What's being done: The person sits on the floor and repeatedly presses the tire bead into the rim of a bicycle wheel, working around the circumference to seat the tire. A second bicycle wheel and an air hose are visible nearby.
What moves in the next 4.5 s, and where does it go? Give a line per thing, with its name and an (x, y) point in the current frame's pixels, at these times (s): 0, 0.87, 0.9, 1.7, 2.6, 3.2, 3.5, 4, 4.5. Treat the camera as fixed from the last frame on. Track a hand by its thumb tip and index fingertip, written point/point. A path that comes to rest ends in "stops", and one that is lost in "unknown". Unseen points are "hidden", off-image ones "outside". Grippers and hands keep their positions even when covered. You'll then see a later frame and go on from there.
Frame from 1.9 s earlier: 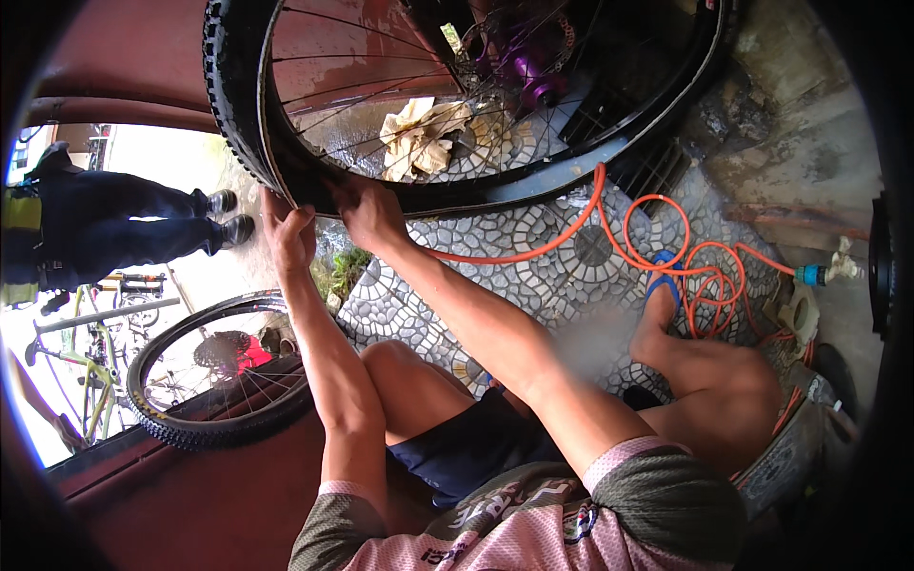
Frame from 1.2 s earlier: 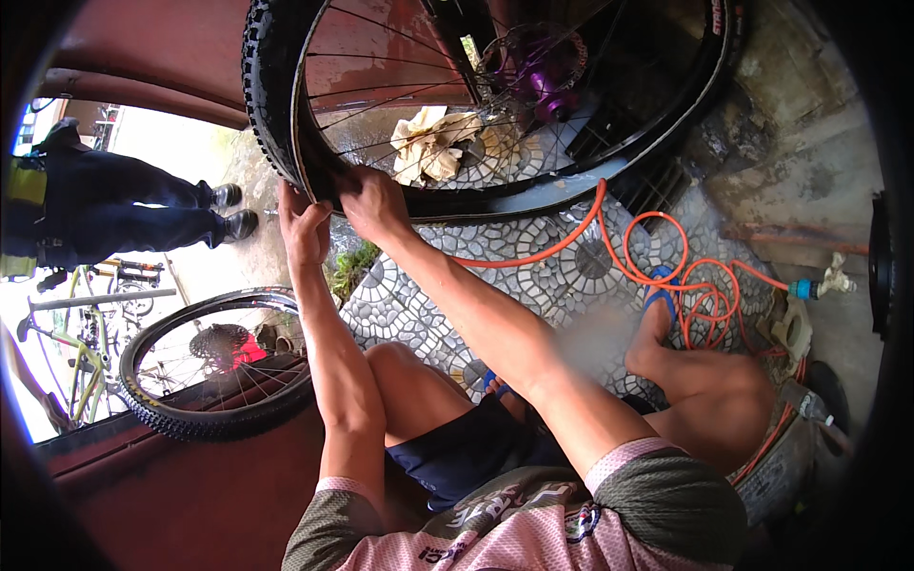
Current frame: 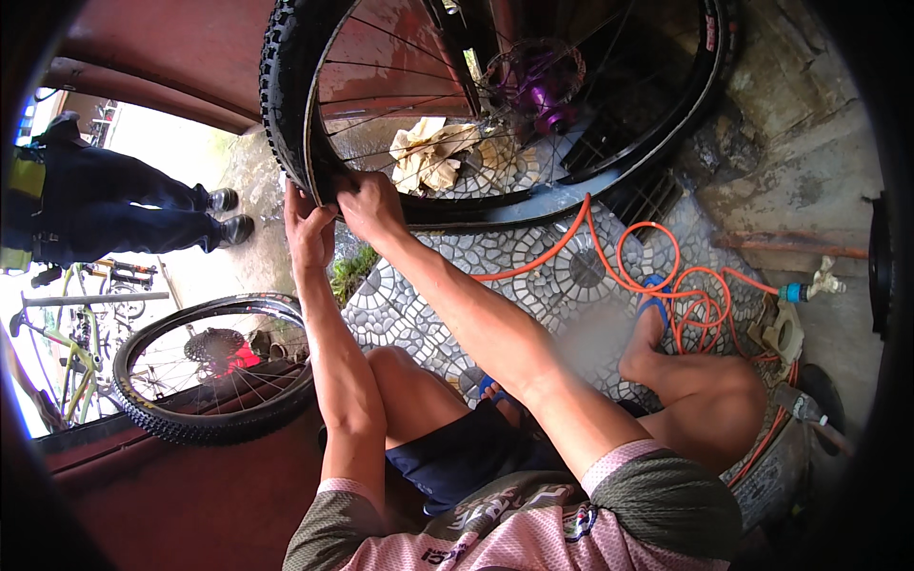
right hand: (334, 183)/(340, 188) (343, 199)/(347, 204) (343, 198)/(348, 204) (351, 193)/(351, 195) (343, 187)/(342, 186) (327, 165)/(329, 177) (315, 167)/(320, 175) (462, 216)/(470, 222) (501, 219)/(502, 221)

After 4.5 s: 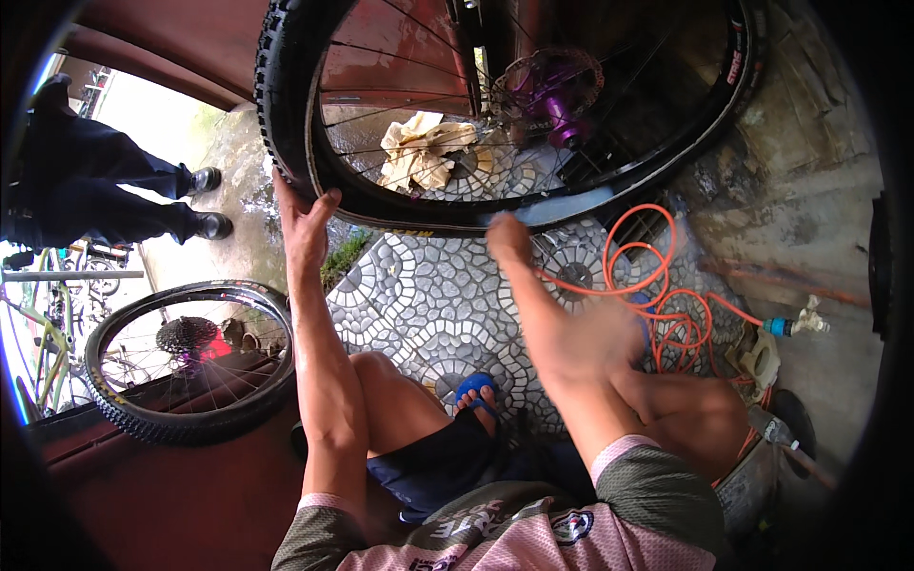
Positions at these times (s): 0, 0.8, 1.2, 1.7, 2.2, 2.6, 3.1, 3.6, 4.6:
left hand: (333, 191)/(288, 152) (342, 180)/(286, 154) (342, 182)/(282, 152) (351, 189)/(290, 163) (355, 184)/(303, 154) (346, 192)/(292, 159) (355, 198)/(302, 164) (349, 199)/(288, 160) (345, 205)/(283, 169)
right hand: (496, 224)/(496, 226) (430, 221)/(430, 216) (456, 215)/(457, 224) (456, 218)/(454, 225) (439, 215)/(439, 223) (532, 217)/(530, 218) (416, 214)/(412, 214) (413, 206)/(408, 210) (403, 216)/(402, 211)

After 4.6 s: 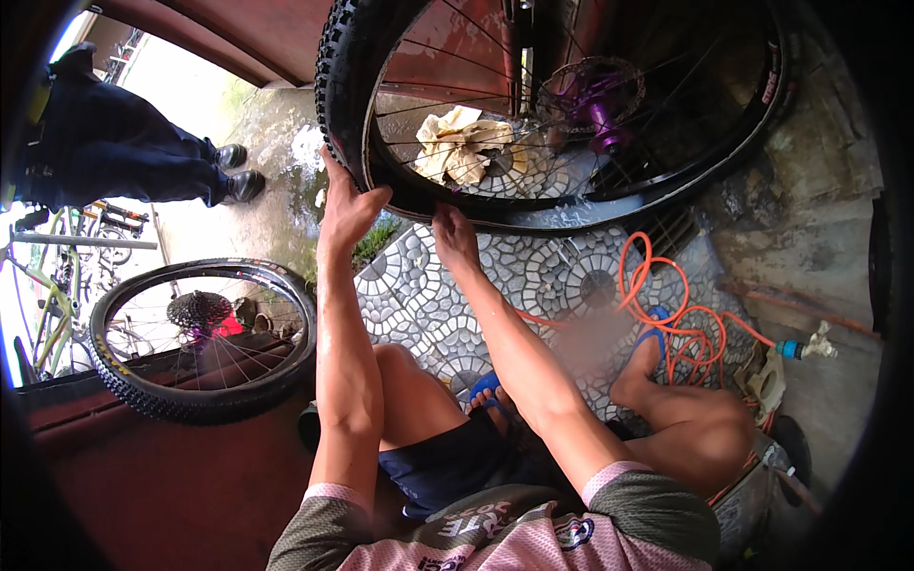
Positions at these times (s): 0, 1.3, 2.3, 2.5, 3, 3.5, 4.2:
left hand: (383, 189)/(320, 147) (389, 189)/(333, 141) (374, 198)/(349, 143) (379, 197)/(360, 146) (381, 193)/(358, 149) (385, 185)/(360, 146) (370, 183)/(371, 154)
right hand: (436, 207)/(435, 203) (396, 193)/(384, 187) (390, 184)/(382, 165) (397, 195)/(398, 164) (405, 206)/(416, 202) (410, 220)/(406, 210) (417, 221)/(415, 204)

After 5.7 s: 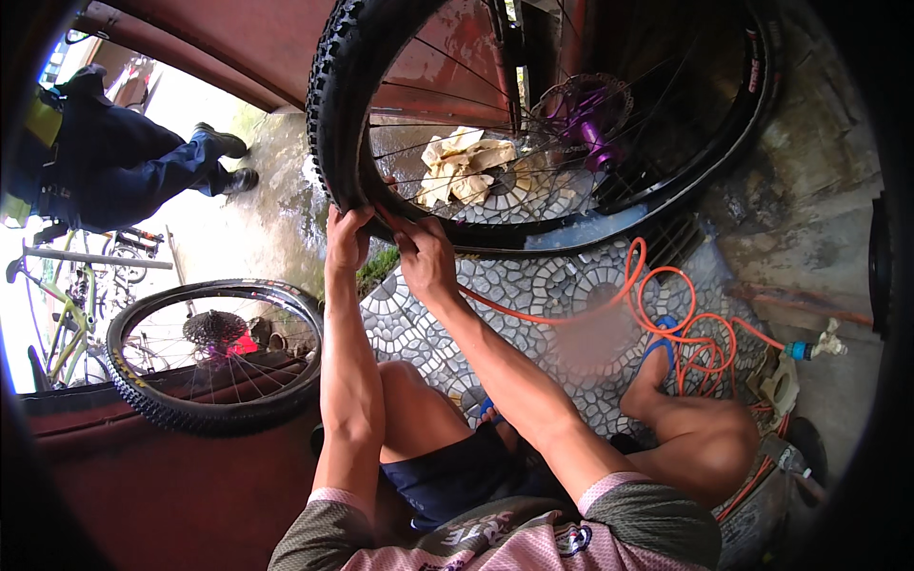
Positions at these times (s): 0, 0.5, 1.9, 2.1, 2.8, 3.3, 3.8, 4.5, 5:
orange hose: (673, 331) (672, 333) (675, 336) (674, 336) (704, 324) (714, 342) (738, 344) (758, 328) (756, 327)
left hand: (367, 210)/(375, 179) (366, 211)/(376, 179) (366, 210)/(375, 179) (366, 207)/(376, 177) (365, 193)/(335, 181) (368, 182)/(340, 166) (529, 274)/(524, 253) (627, 270)/(610, 227) (471, 264)/(465, 252)
right hand: (402, 234)/(396, 216) (415, 246)/(410, 229) (416, 246)/(410, 227) (408, 235)/(401, 217) (614, 293)/(612, 278) (641, 278)/(644, 265) (673, 288)/(670, 265) (672, 312)/(662, 291) (685, 262)/(679, 248)

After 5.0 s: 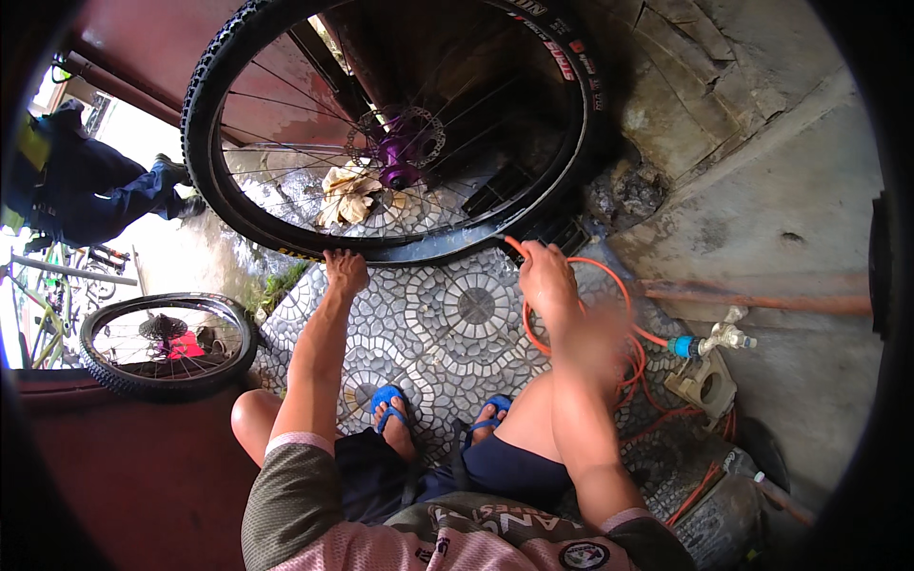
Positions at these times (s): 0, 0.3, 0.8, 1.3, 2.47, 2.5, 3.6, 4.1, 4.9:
orange hose: (628, 323) (634, 331) (606, 310) (589, 269) (617, 333) (617, 332) (606, 331) stops
left hand: (358, 274)/(356, 264) (457, 276)/(450, 256) (530, 243)/(511, 206) (519, 248)/(520, 219) (328, 214)/(318, 193) (315, 193)/(305, 165) (380, 120)/(280, 130) (376, 115)/(276, 132) (377, 116)/(275, 136)
right hand: (529, 260)/(526, 247) (548, 257)/(546, 243) (544, 329)/(536, 308) (560, 306)/(549, 282) (527, 218)/(527, 212) (523, 222)/(523, 218) (507, 230)/(509, 221) (524, 217)/(527, 212) (510, 223)/(512, 220)

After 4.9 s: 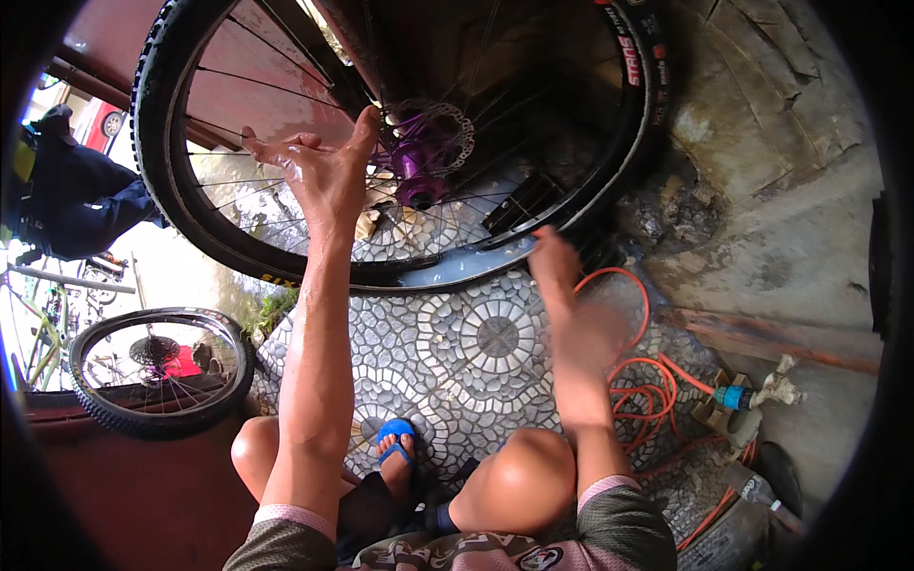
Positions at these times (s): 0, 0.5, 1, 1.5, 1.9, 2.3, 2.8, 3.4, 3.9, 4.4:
black bicycle wheel with purple hub: (414, 160) (423, 156) (421, 157) (413, 160) (406, 180) (454, 157) (482, 153) (478, 159) (528, 153) (548, 156)
orange hose: (640, 363) (641, 365) (642, 364) (648, 363) (575, 362) (575, 345) (616, 325) (626, 359) (609, 370) (605, 386)
left hand: (383, 113)/(255, 141) (387, 109)/(270, 133) (389, 109)/(267, 134) (384, 105)/(260, 138) (383, 111)/(236, 126) (556, 113)/(366, 1) (565, 129)/(432, 9) (488, 163)/(453, 89) (363, 223)/(350, 211) (374, 237)/(370, 213)
right hand: (539, 241)/(541, 237) (531, 250)/(533, 244) (541, 246)/(543, 240) (540, 248)/(543, 244) (577, 263)/(577, 261) (629, 271)/(628, 265) (485, 289)/(482, 281) (481, 284)/(480, 268) (486, 284)/(492, 278) (496, 273)/(496, 267)

